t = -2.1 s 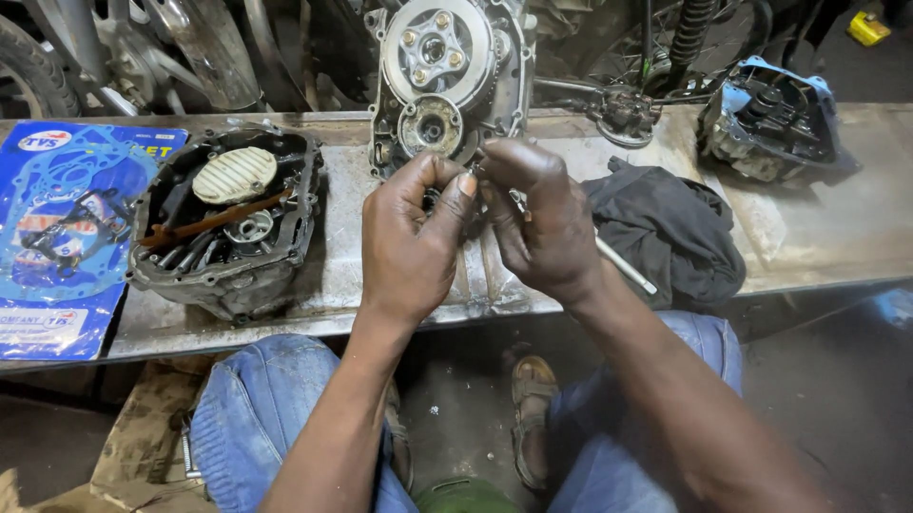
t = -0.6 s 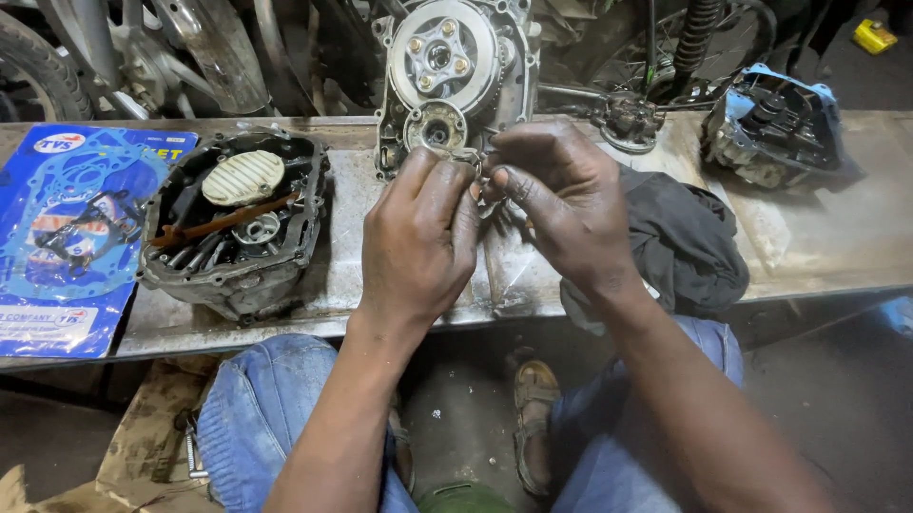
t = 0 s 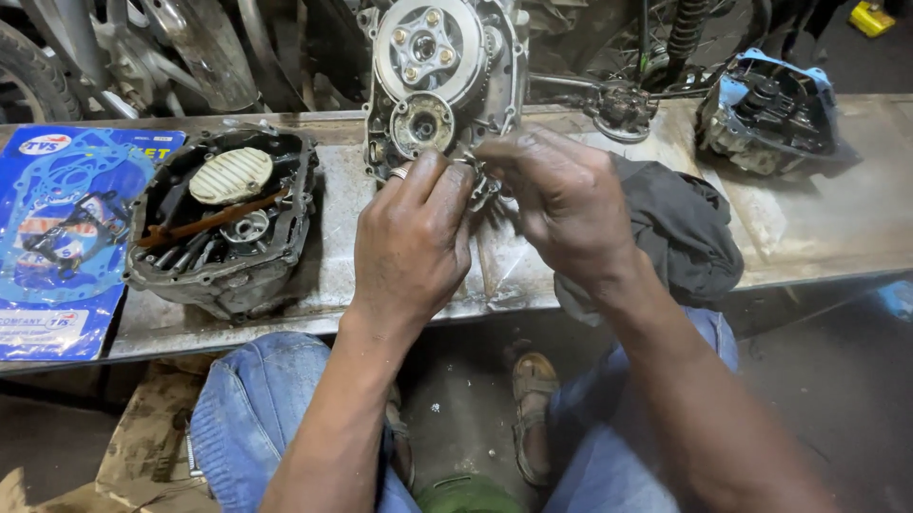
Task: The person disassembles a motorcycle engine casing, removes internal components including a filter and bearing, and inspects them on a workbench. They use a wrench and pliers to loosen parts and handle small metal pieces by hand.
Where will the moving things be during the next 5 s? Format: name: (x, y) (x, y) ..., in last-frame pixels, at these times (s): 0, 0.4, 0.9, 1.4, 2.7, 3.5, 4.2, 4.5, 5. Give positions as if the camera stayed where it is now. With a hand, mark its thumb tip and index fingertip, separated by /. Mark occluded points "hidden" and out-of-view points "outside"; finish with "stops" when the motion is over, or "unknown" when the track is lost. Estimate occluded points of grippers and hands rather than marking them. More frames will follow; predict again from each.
small round metal bearing: hidden hidden hidden hidden hidden (463, 160) (430, 162) (451, 171) (424, 185)
left hand: (466, 191)/(471, 186) (480, 197)/(478, 192) (472, 188)/(464, 194) (457, 191)/(454, 199) (433, 191)/(425, 225) (452, 163)/(466, 178) (427, 159)/(444, 176) (445, 168)/(454, 187) (415, 153)/(431, 172)
right hand: (502, 158)/(473, 156) (509, 163)/(483, 145) (497, 161)/(493, 126) (483, 166)/(490, 125) (462, 194)/(499, 161) (484, 166)/(509, 131) (482, 163)/(489, 122) (466, 173)/(473, 133) (488, 154)/(483, 136)

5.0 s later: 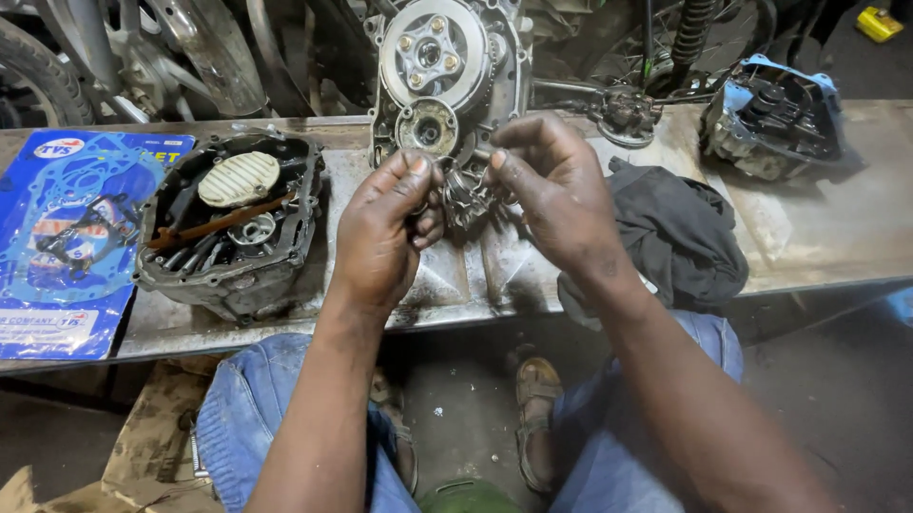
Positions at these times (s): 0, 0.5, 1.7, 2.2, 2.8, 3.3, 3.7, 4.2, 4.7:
small round metal bearing: (429, 189) (403, 202) (414, 205) (401, 188) (410, 193) (424, 182) (427, 166) (448, 163) (446, 166)
bunch of metal keys: (459, 185) (435, 185) (450, 194) (441, 159) (449, 171) (484, 167) (485, 181) (487, 200) (488, 220)
left hand: (420, 158)/(436, 176) (394, 145)/(409, 171) (429, 167)/(415, 178) (444, 188)/(422, 177) (448, 199)/(431, 176) (446, 193)/(445, 143) (430, 173)/(437, 131) (456, 176)/(461, 134) (451, 176)/(459, 143)
right hand: (492, 159)/(487, 141) (448, 210)/(443, 180) (452, 205)/(453, 152) (471, 179)/(471, 152) (501, 149)/(484, 145) (493, 173)/(478, 166) (485, 166)/(460, 158) (469, 163)/(461, 156) (459, 187)/(455, 170)

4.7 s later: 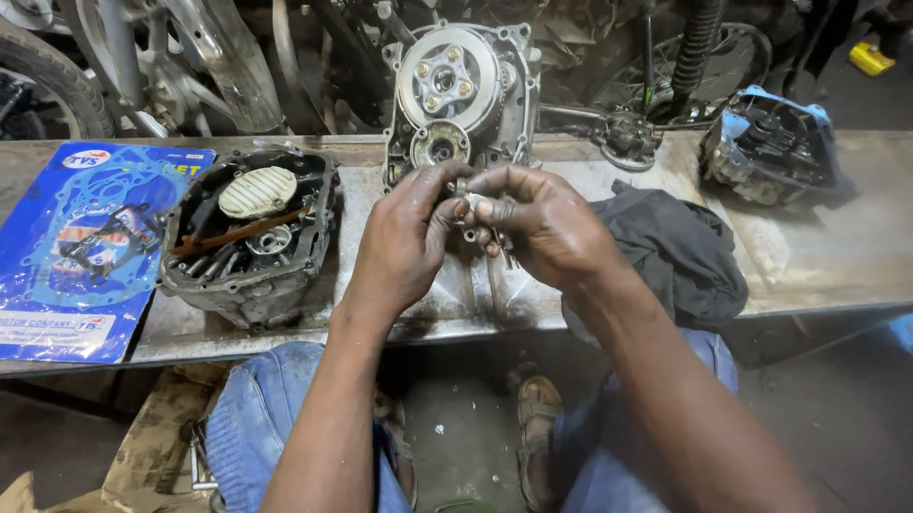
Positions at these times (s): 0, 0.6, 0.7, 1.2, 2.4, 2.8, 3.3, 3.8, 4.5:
small round metal bearing: (461, 188) (464, 183) (463, 180) (479, 128) (467, 172) (415, 138) (450, 152) (448, 160) (437, 169)
bunch of metal keys: (499, 239) (482, 182) (483, 175) hidden hidden (500, 173) (508, 182) (516, 246) hidden
left hand: (466, 197)/(474, 167) (463, 187)/(470, 196) (469, 184)/(475, 182) (484, 147)/(495, 110) (476, 182)/(488, 155) (399, 137)/(424, 116) (450, 162)/(454, 122) (452, 165)/(458, 128) (439, 170)/(447, 145)
right hand: (472, 208)/(469, 192) (484, 180)/(475, 174) (483, 173)/(480, 164) (499, 134)/(492, 142) (474, 193)/(465, 196) (502, 164)/(493, 169) (515, 160)/(496, 149) (485, 194)/(455, 162) (454, 207)/(442, 162)

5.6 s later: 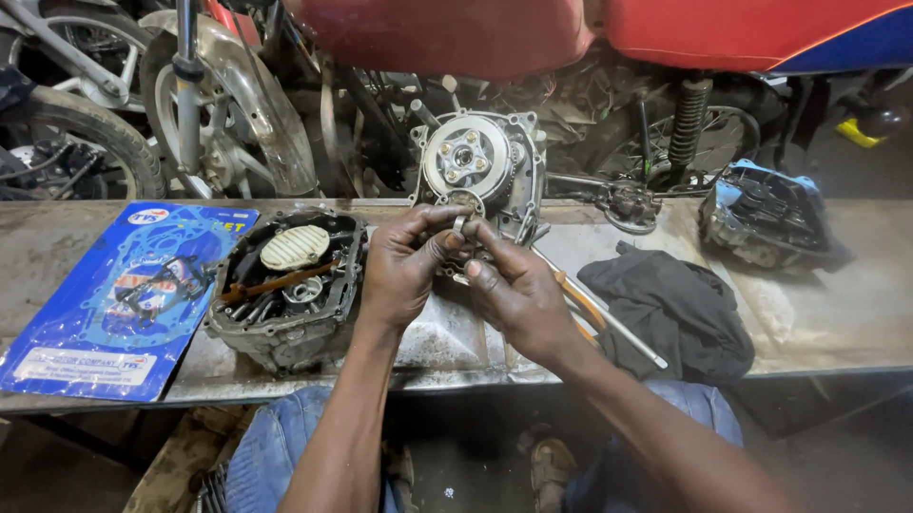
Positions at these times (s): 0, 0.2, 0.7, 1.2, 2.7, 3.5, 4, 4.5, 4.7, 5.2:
small round metal bearing: (459, 225) (465, 227) (469, 227) (480, 226) (472, 224) (483, 232) (490, 234) (483, 232) (488, 237) (493, 240)
bunch of metal keys: hidden (509, 337) (515, 335) (519, 296) (514, 228) (505, 279) (508, 293) (511, 291) (517, 295) (530, 298)
left hand: (461, 230)/(466, 207) (468, 234)/(467, 207) (475, 233)/(475, 204) (487, 238)/(480, 187) (472, 233)/(470, 202) (490, 244)/(479, 209) (502, 245)/(486, 214) (497, 247)/(483, 210) (499, 252)/(485, 215) (501, 253)/(490, 220)
right hand: (475, 266)/(459, 224) (478, 261)/(461, 220) (491, 248)/(464, 217) (495, 229)/(487, 228) (508, 234)/(504, 214) (511, 236)/(501, 230) (516, 241)/(506, 235) (515, 247)/(502, 243) (518, 245)/(509, 241) (516, 253)/(511, 251)

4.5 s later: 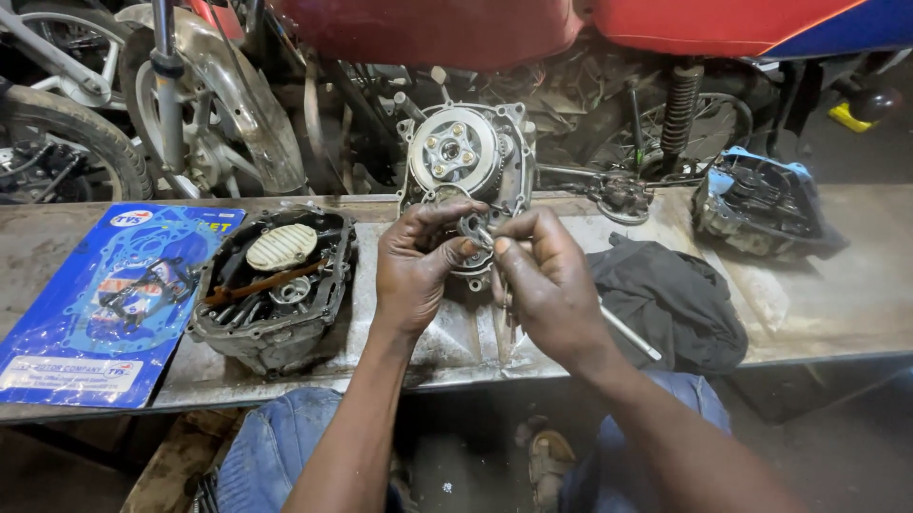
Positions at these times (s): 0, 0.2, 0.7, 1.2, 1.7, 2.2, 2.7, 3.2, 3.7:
bunch of metal keys: (501, 285) (506, 289) (520, 292) (539, 280) (521, 281) (529, 283) (486, 249) (512, 273) hidden
left hand: (485, 241)/(470, 203) (487, 245)/(472, 208) (490, 246)/(478, 213) (492, 254)/(486, 219) (465, 225)/(492, 203) (486, 235)/(501, 200) (475, 228)/(496, 206) (453, 217)/(487, 206) (464, 229)/(488, 220)

